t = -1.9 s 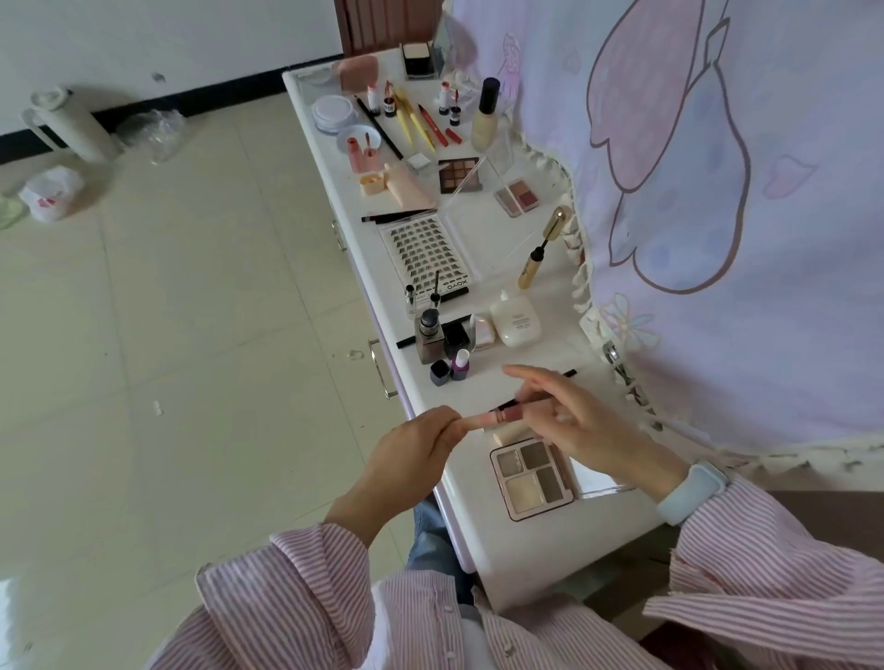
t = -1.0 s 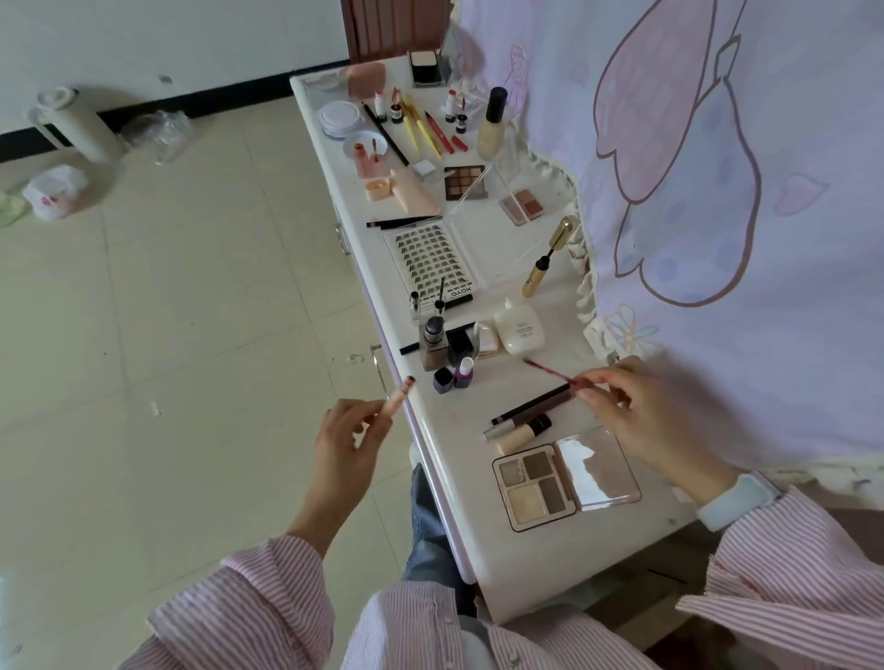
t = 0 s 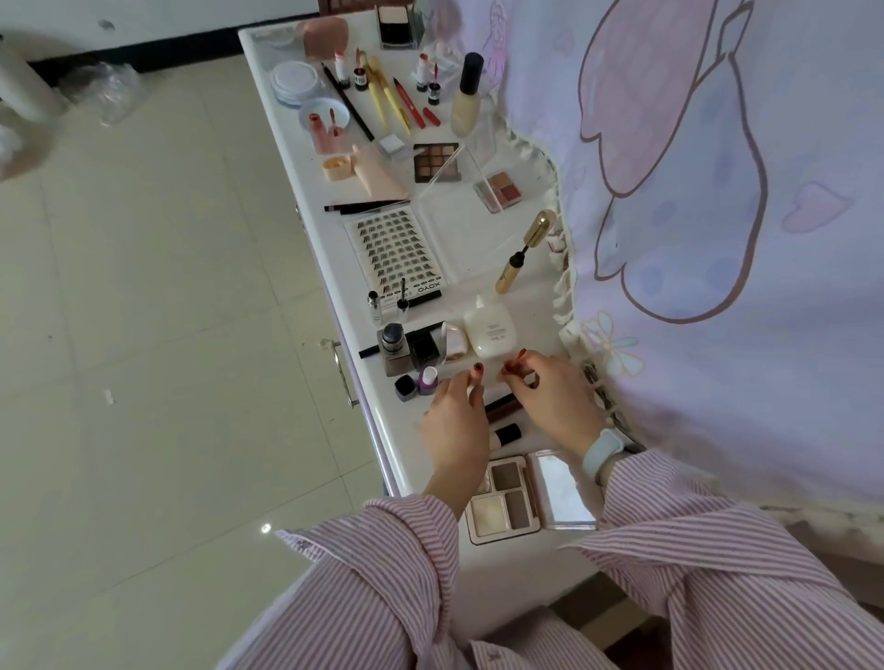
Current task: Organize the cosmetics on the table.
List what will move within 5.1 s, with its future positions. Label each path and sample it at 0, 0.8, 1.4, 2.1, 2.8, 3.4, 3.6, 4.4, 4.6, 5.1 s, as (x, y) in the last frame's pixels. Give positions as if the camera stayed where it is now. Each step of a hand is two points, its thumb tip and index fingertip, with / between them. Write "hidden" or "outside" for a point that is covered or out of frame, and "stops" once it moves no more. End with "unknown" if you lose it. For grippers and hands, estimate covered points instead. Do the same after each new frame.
black makeup pencil: (499, 402) (499, 402) (499, 402) (494, 389) (478, 432) (414, 480) (400, 475) (426, 434) (436, 431) (427, 418)
black pencil cap: hidden hidden hidden (523, 387) (519, 431) (438, 485) (435, 475) (431, 422) stops
slim dark pink lip gloss tube: (504, 410) (504, 410) (504, 410) (504, 410) (504, 410) (504, 410) (504, 410) (487, 426) (490, 429) (480, 428)
left hand: (475, 378)/(470, 374) (474, 376)/(471, 369) (476, 378)/(470, 367) (473, 426)/(474, 400) (473, 450)/(464, 438) (431, 501)/(376, 525) (411, 493)/(378, 514) (398, 440)/(407, 432) (410, 435)/(417, 425) (411, 446)/(404, 430)
right hand: (504, 371)/(503, 365) (491, 371)/(490, 366) (519, 374)/(518, 353) (549, 382)/(530, 371) (500, 424)/(496, 429) (439, 459)/(437, 473) (450, 451)/(441, 458) (505, 415)/(495, 402) (507, 423)/(494, 403) (493, 419)/(478, 408)

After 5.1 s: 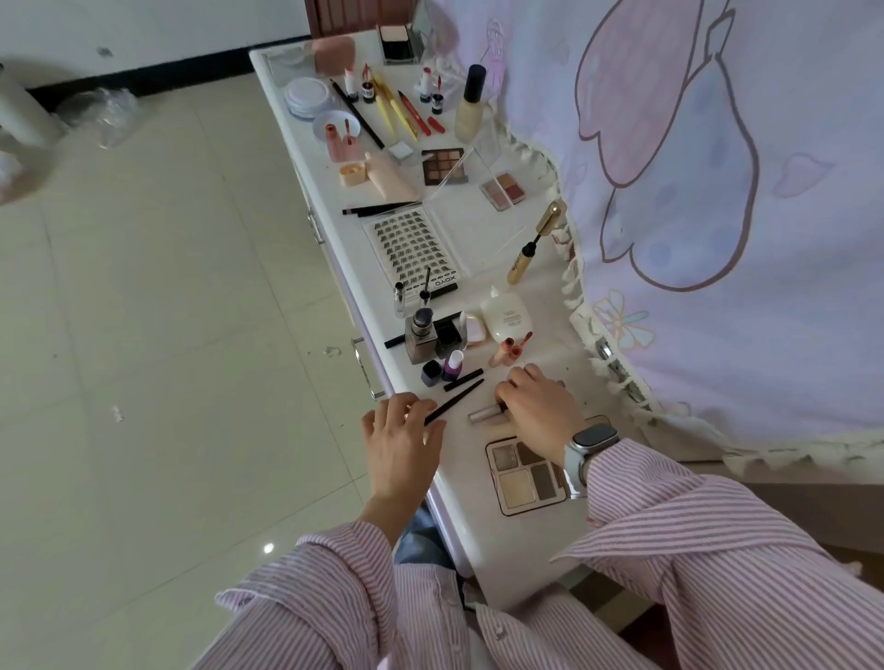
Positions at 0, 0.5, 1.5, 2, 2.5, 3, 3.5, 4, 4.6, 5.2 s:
slim dark pink lip gloss tube: (504, 406) (501, 388) (435, 460) (435, 475) (441, 462) (434, 455) (347, 426) (427, 411) (448, 396) (446, 400)
silver cap with red applicator wand: (483, 413) (472, 384) (499, 441) (489, 451) (495, 435) (536, 415) (553, 394) (478, 399) (469, 397) (465, 399)
left hand: (438, 429)/(431, 414) (439, 410)/(432, 395) (415, 468)/(422, 455) (401, 462)/(388, 516) (412, 466)/(417, 490) (397, 463)/(414, 470) (380, 439)/(380, 428) (438, 417)/(438, 422) (445, 414)/(441, 406) (446, 411)/(437, 403)
right hand: (515, 398)/(500, 390) (506, 402)/(491, 384) (503, 408)/(495, 427) (489, 405)/(472, 441) (503, 421)/(484, 412) (543, 394)/(530, 406) (541, 407)/(526, 400) (475, 411)/(479, 392) (465, 410)/(473, 400) (464, 417)/(473, 403)

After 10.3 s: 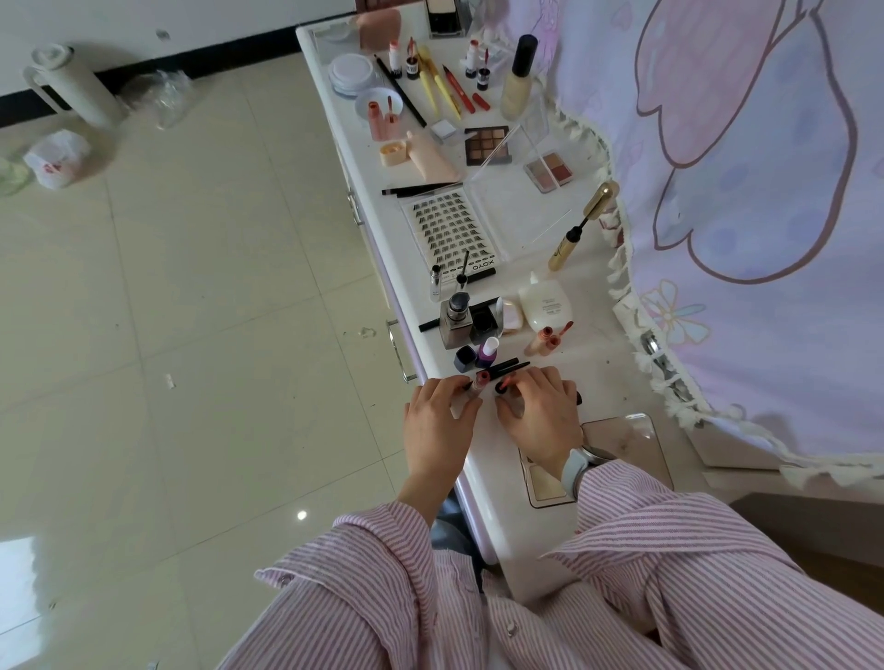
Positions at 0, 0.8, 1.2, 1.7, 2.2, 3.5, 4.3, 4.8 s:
slim dark pink lip gloss tube: (479, 381) (475, 358) (475, 358) (475, 358) (476, 355) (500, 383) stops
silver cap with red applicator wand: (503, 387) (484, 408) stops
cream lip tint tube: hidden hidden hidden hidden hidden hidden (541, 408) (525, 461)
black lip tint cap with applicator: (577, 398) (577, 398) (577, 398) (577, 398) (577, 398) (577, 398) (562, 399) (562, 449)
left hand: (476, 398)/(469, 380) (452, 427)/(445, 411) (454, 440)/(453, 436) (480, 445)/(480, 416) (463, 458)/(468, 436) (472, 465)/(469, 439) (474, 476)/(469, 443) (508, 467)/(494, 411)
right hand: (503, 399)/(506, 392) (504, 413)/(506, 398) (509, 415)/(511, 403) (517, 419)/(516, 401) (471, 371)/(487, 370) (487, 393)/(496, 393) (569, 396)/(553, 380) (537, 441)/(532, 452)

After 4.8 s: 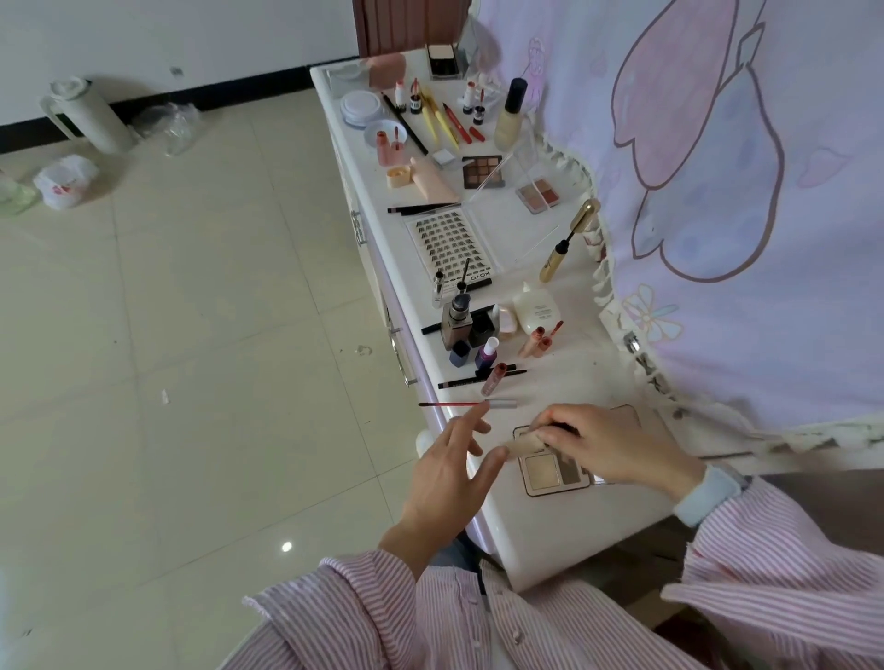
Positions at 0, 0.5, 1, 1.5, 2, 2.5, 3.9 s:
cream lip tint tube: (522, 445) (492, 442) (492, 445) (480, 444) (429, 442) (485, 426) (495, 424)
black lip tint cap with applicator: (555, 432) (517, 435) (520, 438) (517, 431) (543, 411) (542, 399) (514, 419)
left hand: (507, 447)/(493, 401) (470, 419)/(468, 471) (475, 429)/(480, 471) (486, 438)/(488, 446) (433, 438)/(433, 439) (489, 431)/(486, 419) (501, 426)/(490, 417)
right hand: (533, 426)/(528, 437) (512, 420)/(507, 425) (511, 405)/(494, 423) (518, 405)/(508, 407) (545, 405)/(541, 403) (534, 403)/(534, 395) (538, 403)/(532, 388)

